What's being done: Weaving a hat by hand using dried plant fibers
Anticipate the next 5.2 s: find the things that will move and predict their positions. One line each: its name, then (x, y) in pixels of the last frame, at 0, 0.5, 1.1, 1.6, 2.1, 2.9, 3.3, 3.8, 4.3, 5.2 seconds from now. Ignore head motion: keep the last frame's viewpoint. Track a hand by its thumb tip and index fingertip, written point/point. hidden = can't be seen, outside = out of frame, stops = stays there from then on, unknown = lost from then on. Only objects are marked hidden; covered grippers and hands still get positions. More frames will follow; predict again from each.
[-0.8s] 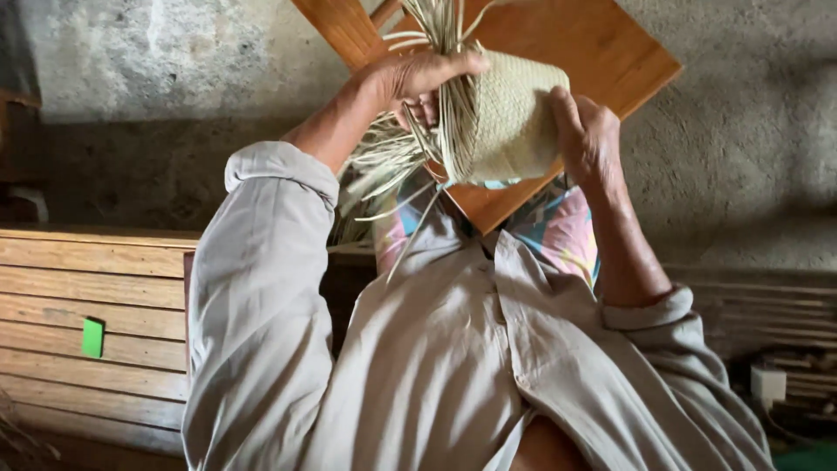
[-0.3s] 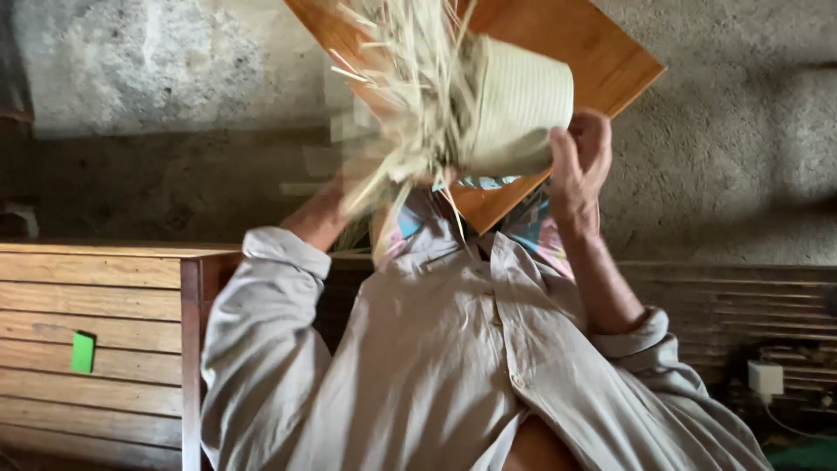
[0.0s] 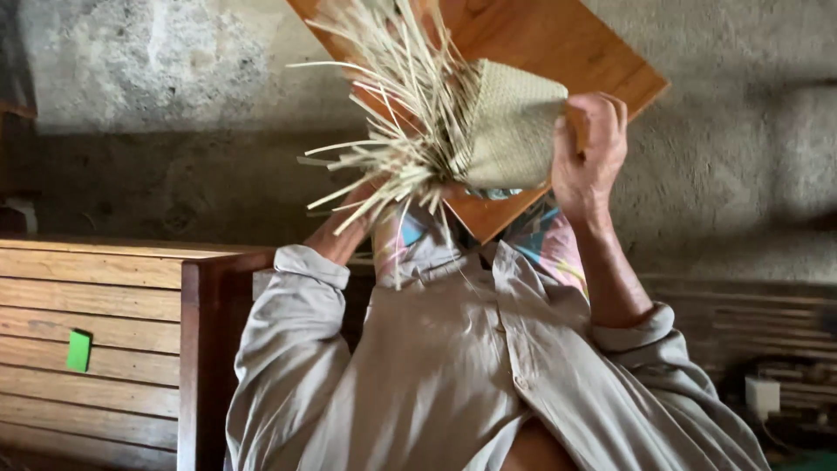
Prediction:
partly woven straw hat: (497, 123) (495, 115) (498, 119) (502, 130) (503, 119) (505, 113) (507, 115) (512, 115) (500, 104) (494, 114)
left hand: (478, 142)/(478, 131) (470, 150)/(480, 129) (495, 103)/(481, 86) (497, 71)/(501, 89) (480, 147)/(479, 96) (510, 101)/(495, 85) (520, 78)/(492, 63) (510, 121)/(507, 90) (487, 116)/(495, 101) (492, 203)/(468, 192)
right hand: (555, 121)/(568, 100) (535, 104)/(541, 72) (539, 114)/(546, 81) (569, 121)/(585, 155) (557, 154)/(582, 130) (509, 163)/(554, 95) (584, 134)/(570, 130) (556, 156)/(570, 144) (502, 166)/(556, 77) (535, 46)/(530, 78)

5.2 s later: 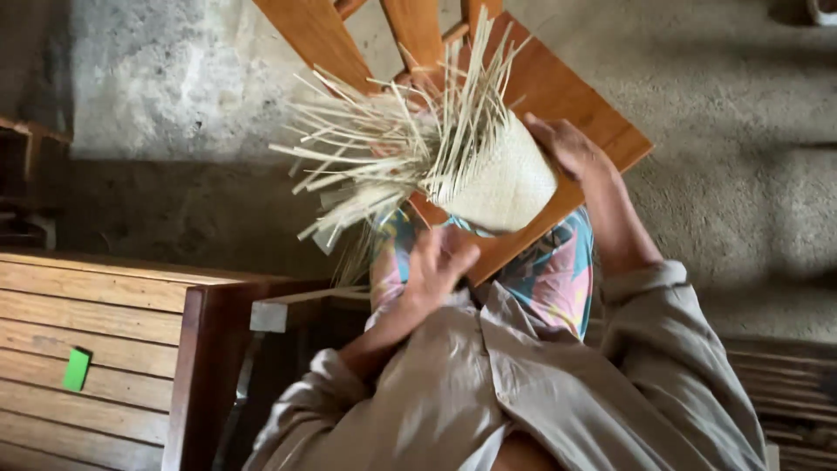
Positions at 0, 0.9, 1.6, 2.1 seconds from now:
left hand: (479, 251)/(458, 239) (472, 206)/(430, 151) (532, 134)/(498, 75) unknown
right hand: (523, 111)/(520, 138) (506, 201)/(544, 126) (500, 203)/(543, 122) (558, 151)/(540, 133)

